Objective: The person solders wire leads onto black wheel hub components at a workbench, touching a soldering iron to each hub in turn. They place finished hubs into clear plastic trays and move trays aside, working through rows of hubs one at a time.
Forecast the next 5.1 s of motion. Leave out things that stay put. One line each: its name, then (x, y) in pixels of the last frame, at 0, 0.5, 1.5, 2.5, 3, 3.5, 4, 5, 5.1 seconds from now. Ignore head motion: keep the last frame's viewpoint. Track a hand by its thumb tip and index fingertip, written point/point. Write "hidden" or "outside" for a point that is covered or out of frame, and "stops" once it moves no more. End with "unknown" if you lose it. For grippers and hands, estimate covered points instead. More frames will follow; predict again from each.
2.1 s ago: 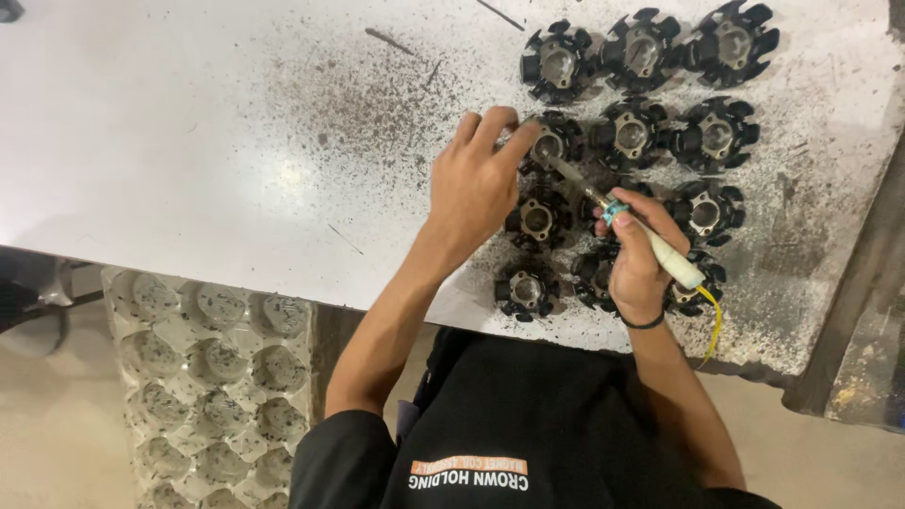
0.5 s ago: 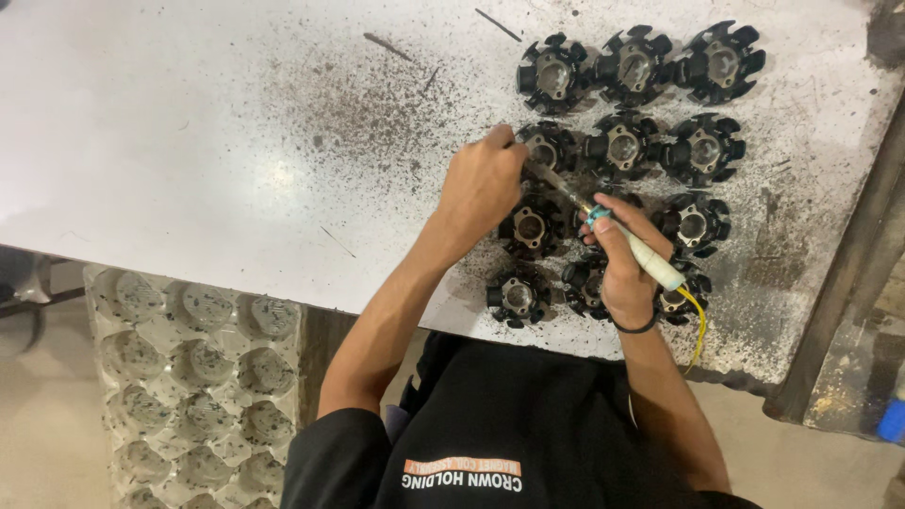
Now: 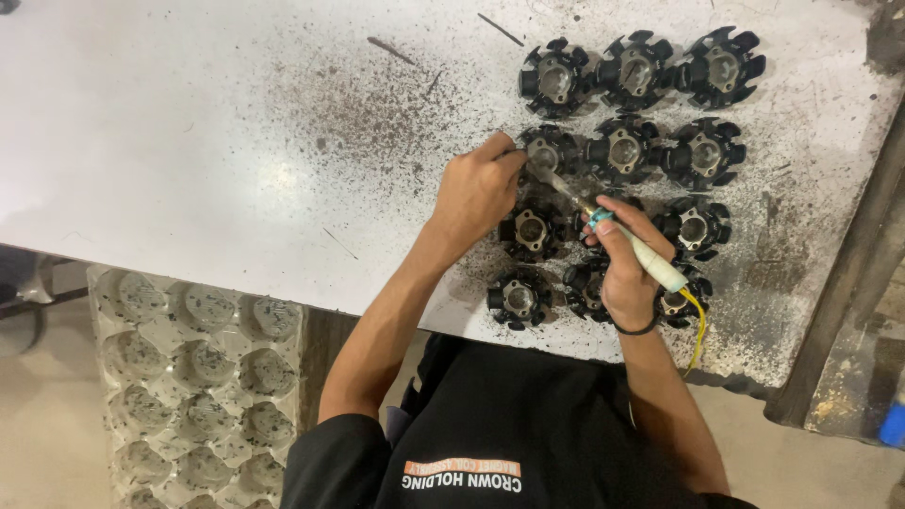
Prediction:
white soldering iron with teal collar and yellow cord: (619, 233) (620, 233) (640, 137) (645, 133) (760, 161) (866, 461) (875, 407) (863, 393) (863, 393)
soldering iron with long blue handle and green cord: hidden hidden hidden hidden hidden outside outside (775, 427) (733, 386)
thin solder wire: (525, 158) (527, 153) (529, 78) (530, 75) hidden hidden hidden (698, 428) (695, 415)
left hand: (512, 167)/(522, 159) (509, 166)/(522, 152) (518, 85)/(529, 77) (522, 85)/(528, 78) (506, 68)/(509, 74) (383, 49)/(447, 41) (430, 306)/(445, 314) (686, 421)/(701, 421) (683, 407)/(698, 405)
right hand: (607, 224)/(606, 200) (603, 222)/(598, 198) (624, 127)/(619, 107) (630, 120)/(623, 104) (745, 151)/(739, 127) (861, 479)/(840, 441) (818, 383)/(837, 380) (712, 409)/(755, 428) (679, 384)/(724, 388)

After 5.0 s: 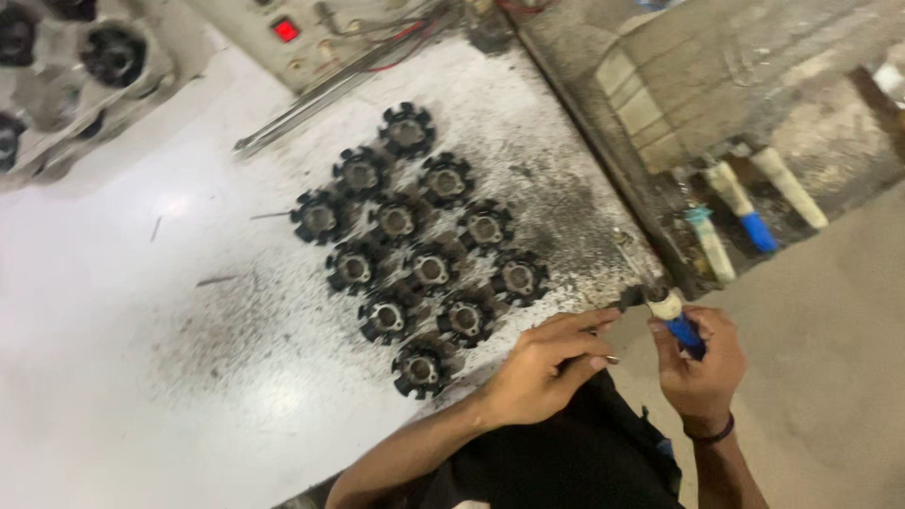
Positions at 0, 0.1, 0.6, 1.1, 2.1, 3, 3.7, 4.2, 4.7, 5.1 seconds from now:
soldering iron with long blue handle and green cord: (669, 308) (607, 306) (528, 309) (593, 342) (566, 357) (574, 347) (569, 347) (535, 287) (522, 280) (528, 277)
thin solder wire: (609, 359) (607, 349) (555, 330) (462, 326) (467, 336) (466, 334) (468, 334) (426, 278) (438, 285) (433, 283)
left hand: (598, 361)/(607, 352) (594, 350)/(603, 339) (551, 331)/(561, 324) (452, 342)/(454, 321) (458, 352)/(463, 334) (457, 355)/(459, 334) (455, 352)/(458, 329) (411, 301)/(418, 268) (434, 296)/(432, 282) (427, 297)/(431, 284)
right hand: (651, 324)/(686, 314) (607, 327)/(631, 305) (552, 376)/(549, 287) (599, 345)/(586, 335) (570, 360)/(564, 350) (581, 351)/(573, 345) (580, 352)/(573, 346) (537, 289)/(530, 283) (526, 283)/(521, 278) (533, 281)/(523, 272)

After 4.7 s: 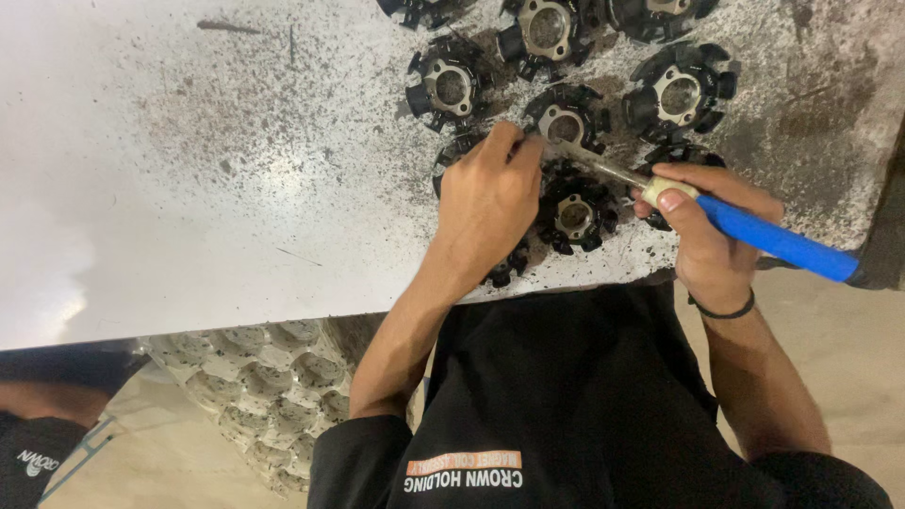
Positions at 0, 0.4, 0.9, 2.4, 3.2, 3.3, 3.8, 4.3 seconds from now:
soldering iron with long blue handle and green cord: (699, 206) (704, 202) (703, 203) (701, 81) (709, 83) (709, 80) (718, 73) outside
thin solder wire: (544, 146) (542, 141) (547, 144) (528, 34) (528, 32) (526, 31) (523, 23) hidden
left hand: (532, 159)/(539, 138) (524, 158)/(538, 142) (532, 164)/(538, 142) (513, 46)/(524, 33) (515, 52)/(522, 37) (513, 50)/(521, 37) (514, 35)/(517, 28) unknown
right hand: (668, 192)/(659, 177) (676, 190)/(666, 169) (684, 193)/(672, 177) (669, 69)/(656, 51) (675, 70)/(666, 47) (677, 69)/(667, 44) (698, 51)/(681, 34) outside

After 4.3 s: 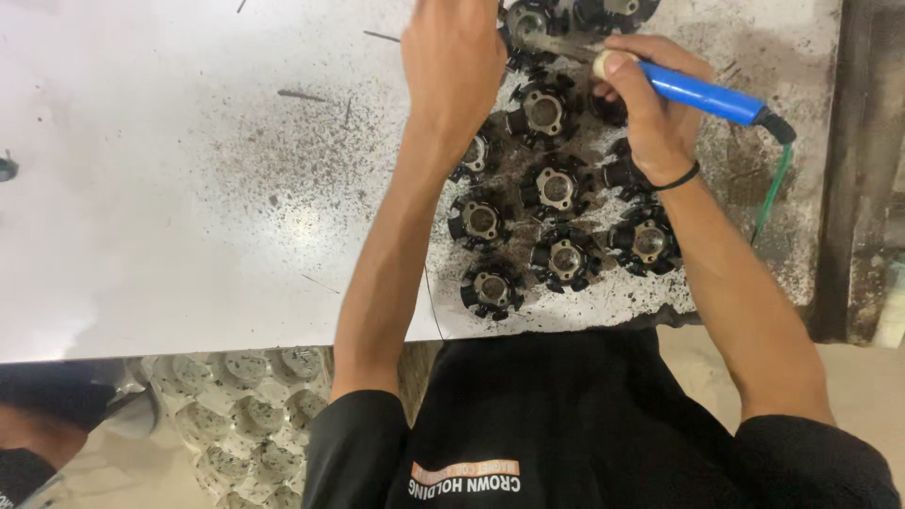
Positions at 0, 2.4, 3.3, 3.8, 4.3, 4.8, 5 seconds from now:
soldering iron with long blue handle and green cord: (643, 73) (709, 72) (703, 80) (712, 82) (708, 82) (722, 172) (711, 181)
thin solder wire: hidden hidden (586, 5) (588, 1) outside (593, 82) (595, 89)
right hand: (616, 61)/(610, 46) (700, 49)/(693, 35) (690, 55)/(679, 45) (701, 54)/(691, 46) (698, 54)/(689, 45) (716, 149)/(711, 134) (702, 157)/(696, 143)

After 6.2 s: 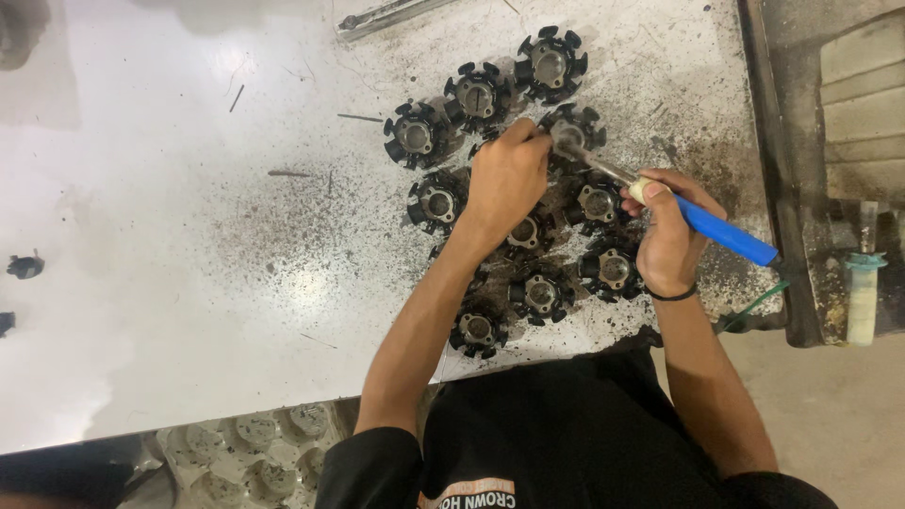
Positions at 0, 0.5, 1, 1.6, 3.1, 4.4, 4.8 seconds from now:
soldering iron with long blue handle and green cord: (669, 202) (671, 196) (695, 274) (697, 261) (731, 266) (719, 352) (721, 349)
thin solder wire: (552, 143) (555, 131) (578, 204) (577, 210) (577, 203) (592, 276) (591, 278)
left hand: (539, 152)/(548, 144) (539, 146)/(544, 136) (564, 221)/(574, 200) (565, 221)/(573, 209) (564, 220)/(569, 208) (578, 290)/(588, 277) (574, 290)/(586, 275)
right hand: (655, 185)/(648, 173) (661, 179)/(651, 168) (684, 257)/(674, 242) (682, 247)/(671, 235) (716, 253)/(703, 240) (697, 337)/(690, 321) (704, 339)/(694, 323)

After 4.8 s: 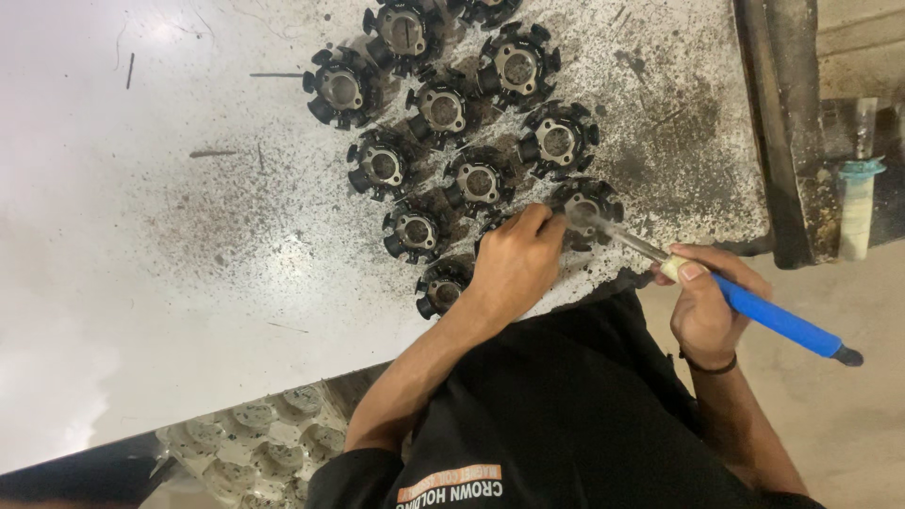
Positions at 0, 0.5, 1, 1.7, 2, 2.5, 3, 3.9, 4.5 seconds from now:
soldering iron with long blue handle and green cord: (706, 281) (702, 286) (845, 221) outside outside hidden hidden hidden hidden
soldering iron with cream-wrapped grip and short blue end: hidden hidden outside (879, 141) (808, 277) (642, 219) (720, 276) (707, 323) (728, 259)
thin solder wire: (566, 222) (570, 216) (585, 257) (630, 289) (664, 296) (651, 253) (575, 216) (580, 238) (530, 134)
left hand: (549, 238)/(559, 221) (549, 237)/(562, 215) (555, 272)/(570, 259) (608, 296)/(621, 285) (645, 297)/(657, 290) (650, 255)/(659, 243) (554, 247)/(572, 224) (552, 254)/(567, 237) (508, 180)/(512, 157)
right hand: (689, 271)/(678, 256) (687, 270)/(674, 259) outside (874, 180)/outside (784, 283)/(824, 290) (637, 300)/(653, 286) (738, 300)/(725, 259) (703, 326)/(713, 300) (744, 266)/(770, 244)

